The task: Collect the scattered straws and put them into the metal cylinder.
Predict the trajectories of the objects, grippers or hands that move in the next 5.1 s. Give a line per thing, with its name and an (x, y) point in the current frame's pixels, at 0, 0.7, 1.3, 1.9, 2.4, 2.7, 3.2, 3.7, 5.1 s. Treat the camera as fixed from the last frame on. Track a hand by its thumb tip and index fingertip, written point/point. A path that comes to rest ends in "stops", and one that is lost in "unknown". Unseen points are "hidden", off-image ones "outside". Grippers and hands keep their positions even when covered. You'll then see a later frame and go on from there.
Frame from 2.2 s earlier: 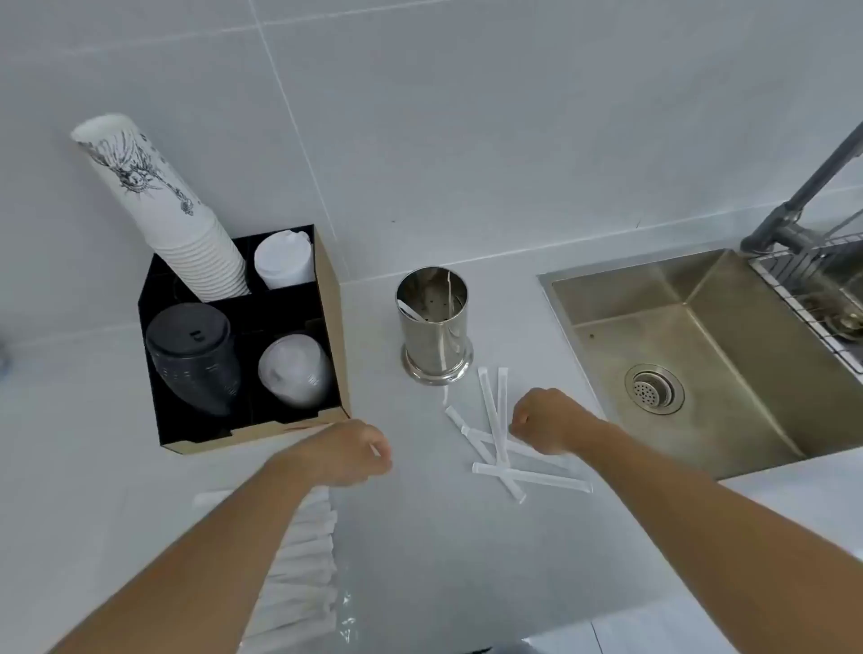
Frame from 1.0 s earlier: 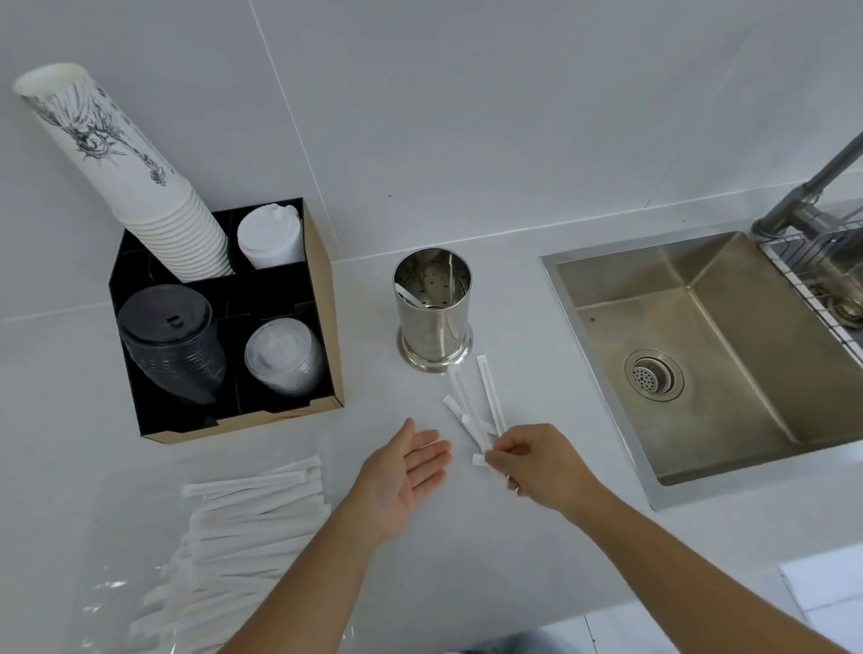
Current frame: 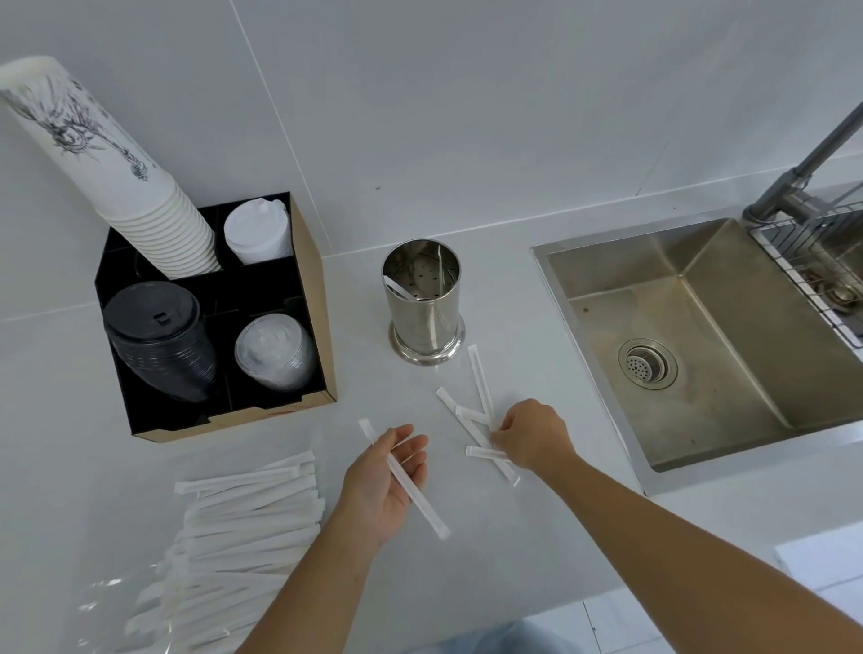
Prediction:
white paper-wrapped straw: (405, 479) (426, 472) (417, 480) (420, 475) (434, 479) (426, 480) (419, 481) (420, 473) (403, 484)
white paper-wrapped straw: (483, 391) (429, 458) (424, 474) (425, 469) (438, 477) (430, 478) (422, 479) (425, 469) (405, 482)
white paper-wrapped straw: (502, 456) (502, 456) (502, 456) (507, 442) (451, 467) (437, 473) (425, 474) (425, 464) (399, 480)
white paper-wrapped straw: (483, 419) (483, 419) (483, 419) (483, 419) (483, 419) (483, 419) (516, 421) (446, 416) (389, 477)
white paper-wrapped straw: (477, 436) (477, 436) (477, 436) (477, 436) (477, 436) (477, 436) (477, 436) (477, 436) (454, 426)
left hand: (397, 431)/(417, 434) (390, 402)/(436, 416) (404, 427)/(424, 429) (380, 410)/(422, 420) (385, 419)/(433, 424) (379, 421)/(421, 426) (371, 424)/(411, 427) (370, 412)/(416, 416) (354, 423)/(392, 429)
right hand: (499, 437)/(509, 447) (465, 496)/(466, 506) (538, 450)/(544, 464) (515, 451)/(519, 461) (464, 458)/(455, 462) (519, 418)/(514, 416) (532, 431)/(527, 434) (471, 449)/(472, 450) (482, 448)/(481, 451)

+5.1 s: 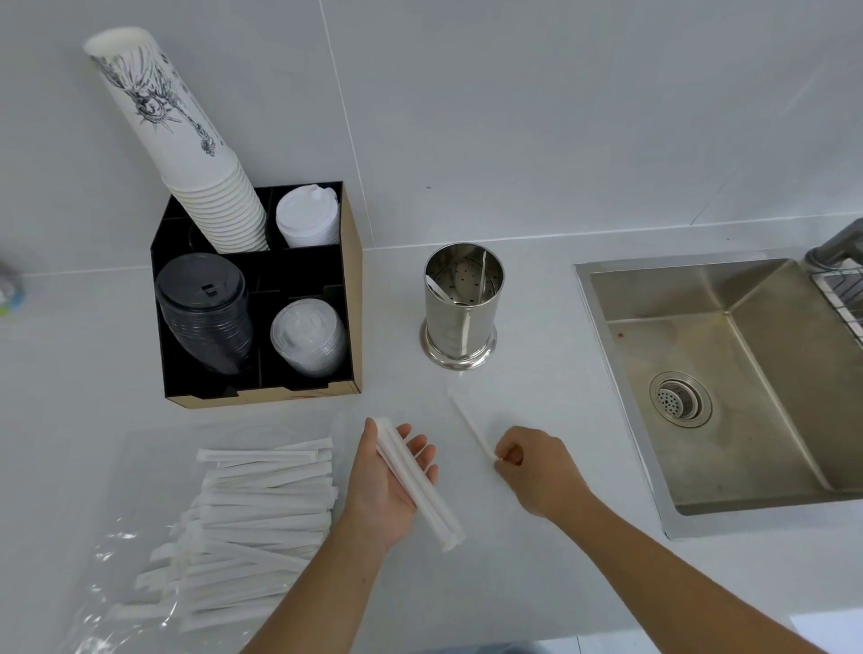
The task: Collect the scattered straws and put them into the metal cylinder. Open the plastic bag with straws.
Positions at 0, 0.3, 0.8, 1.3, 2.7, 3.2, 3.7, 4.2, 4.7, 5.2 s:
white paper-wrapped straw: (417, 485) (426, 483) (425, 457) (440, 428) (497, 255) (490, 263) (478, 293) hidden hidden hidden
white paper-wrapped straw: (419, 484) (429, 481) (426, 455) (440, 428) (497, 255) (490, 263) (478, 293) hidden hidden hidden
white paper-wrapped straw: (421, 483) (430, 480) (427, 454) (439, 428) (496, 256) (489, 264) (477, 295) hidden hidden hidden
white paper-wrapped straw: (423, 481) (432, 479) (430, 454) (443, 429) (506, 249) (495, 255) (481, 287) hidden hidden hidden
white paper-wrapped straw: (479, 436) (427, 454) (438, 453) (455, 431) (531, 234) (511, 233) (492, 266) hidden hidden hidden
left hand: (376, 417)/(413, 429) (367, 415)/(427, 420) (398, 392)/(411, 404) (404, 374)/(421, 395) (481, 271)/(489, 275) (488, 273)/(480, 278) (462, 295)/(477, 298) (448, 285)/(461, 287) (230, 460)/(246, 458) (82, 539)/(90, 537)
right hand: (502, 462)/(500, 465) (448, 478)/(445, 476) (477, 441)/(471, 461) (473, 450)/(466, 449) (512, 230)/(515, 234) (508, 247)/(493, 253) (491, 289)/(482, 294) (521, 264)/(504, 263) (449, 363)/(434, 371) (373, 463)/(368, 465)

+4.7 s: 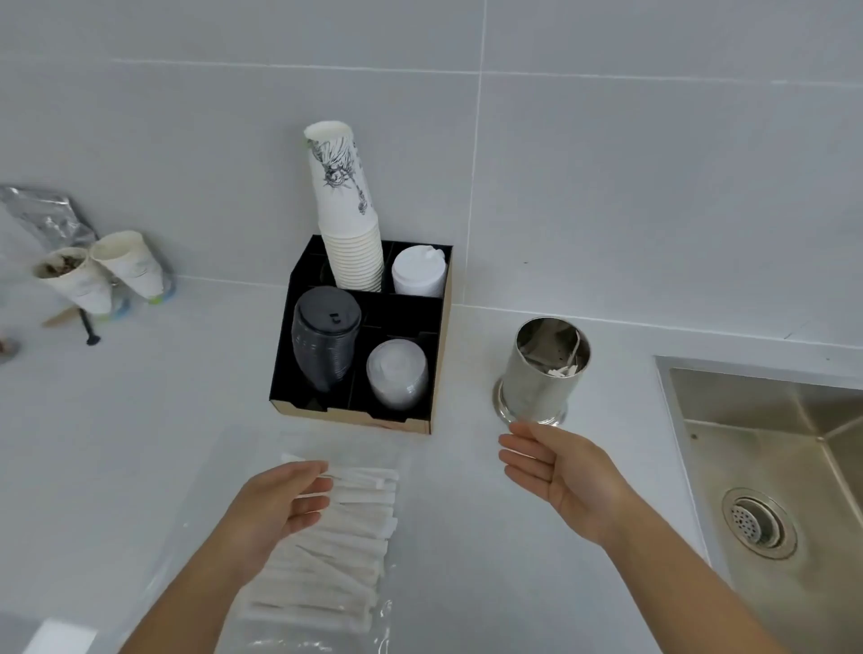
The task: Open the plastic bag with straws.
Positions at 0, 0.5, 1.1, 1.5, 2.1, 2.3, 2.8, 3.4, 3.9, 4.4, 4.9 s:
clear plastic bag: (297, 542) (297, 542) (294, 547) (316, 551) (483, 582) (504, 581) (500, 581) (496, 571) (493, 575) stops
bunch of white wrapped straws: (330, 546) (330, 546) (341, 547) (361, 553) (513, 581) (530, 580) (533, 583) (531, 575) stops
left hand: (314, 471)/(326, 473) (177, 510)/(182, 511) (191, 519)/(169, 538) (207, 532)/(203, 544) (379, 557)/(371, 574) (403, 553)/(403, 561) (394, 523)/(388, 497) (408, 459)/(416, 448) (415, 456)/(421, 458) (405, 462)/(416, 469) (398, 475)/(405, 487)
right hand: (524, 428)/(507, 432) (432, 508)/(425, 508) (381, 546)/(373, 558) (416, 554)/(410, 570) (603, 588)/(600, 603) (617, 591)/(616, 609) (597, 581)/(625, 547) (417, 503)/(446, 465) (414, 506)/(447, 468) (414, 506)/(447, 471) (404, 511)/(439, 469)

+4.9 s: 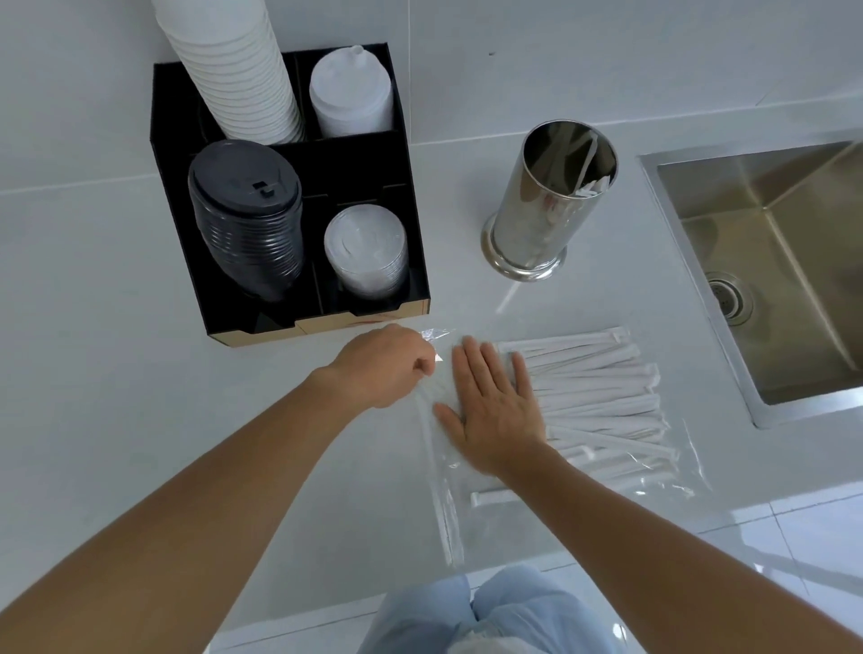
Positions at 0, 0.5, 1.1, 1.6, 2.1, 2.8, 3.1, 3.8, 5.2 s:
clear plastic bag: (550, 432) (552, 433) (546, 429) (542, 429) (541, 430) (539, 423) (542, 423) (546, 422) (548, 413)
left hand: (420, 364)/(430, 374) (431, 393)/(445, 397) (391, 421)/(402, 425) (449, 429)/(437, 417) (394, 439)/(402, 439) (403, 486)/(415, 483) (404, 472)/(389, 454) (445, 526)/(438, 507) (570, 512)/(579, 519)
right hand: (441, 400)/(461, 343) (451, 433)/(470, 372) (476, 431)/(481, 384) (476, 429)/(481, 382) (475, 431)/(478, 379) (522, 438)/(513, 386) (524, 438)/(517, 392) (583, 336)/(564, 309) (574, 303)/(579, 317)

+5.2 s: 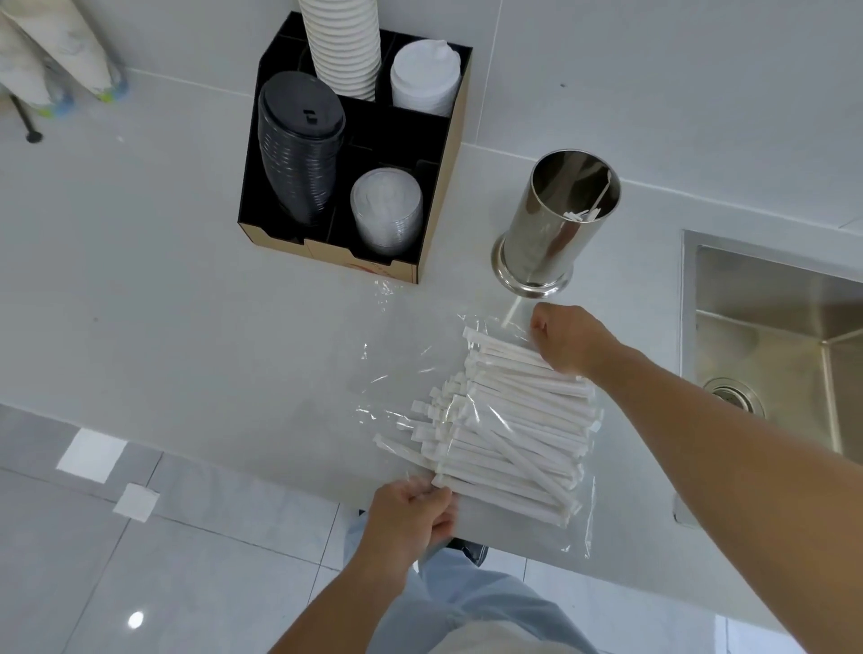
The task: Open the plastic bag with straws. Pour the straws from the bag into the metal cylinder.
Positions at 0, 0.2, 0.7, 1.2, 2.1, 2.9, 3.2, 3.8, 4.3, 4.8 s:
clear plastic bag: (479, 411) (473, 414) (473, 408) (458, 307) outside outside (830, 11) outside outside (849, 112)
bunch of white wrapped straws: (510, 425) (508, 431) (507, 431) (522, 382) (685, 103) (697, 138) (715, 166) (850, 265) (830, 311) (821, 271)
left hand: (448, 495)/(452, 504) (447, 495)/(450, 505) (437, 479)/(441, 496) (443, 405)/(456, 410) (524, 152)/(548, 134) (670, 23)/(703, 35) (696, 39)/(732, 49) (716, 126)/(784, 148) (700, 190)/(762, 202) (693, 167)/(753, 174)
right hand: (545, 324)/(543, 339) (551, 331)/(534, 335) (557, 328)/(556, 344) (624, 231)/(616, 248) unknown

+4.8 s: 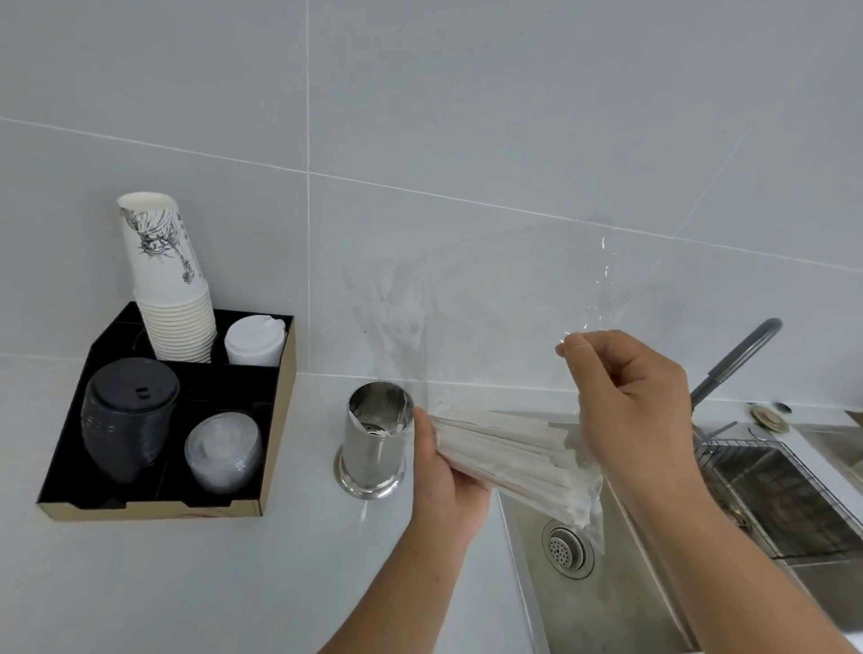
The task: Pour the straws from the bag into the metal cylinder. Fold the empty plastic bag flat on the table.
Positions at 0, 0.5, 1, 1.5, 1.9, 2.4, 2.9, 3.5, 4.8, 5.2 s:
clear plastic bag: (485, 375) (460, 350) (444, 328) (429, 316) (420, 310) (458, 289) (446, 304) (555, 254) (580, 325) (372, 316)
bunch of white wrapped straws: (506, 461) (483, 444) (426, 412) (411, 405) (398, 399) (400, 401) (391, 404) (399, 406) stops
left hand: (432, 404)/(473, 395) (422, 402)/(461, 395) (409, 394)/(443, 393) (406, 395)/(421, 401) (395, 395)/(412, 397) (415, 397)/(443, 402) (409, 399)/(421, 400) (459, 398)/(470, 400) (374, 367)/(378, 367) (169, 392)/(180, 390)
right hand: (571, 337)/(565, 366) (524, 303)/(519, 336) (471, 247)/(474, 276) (447, 230)/(448, 252) (427, 243)/(429, 262) (456, 177)/(460, 199) (451, 215)/(456, 238) (601, 117)/(596, 144) (776, 207)/(744, 220) (565, 228)/(540, 229)

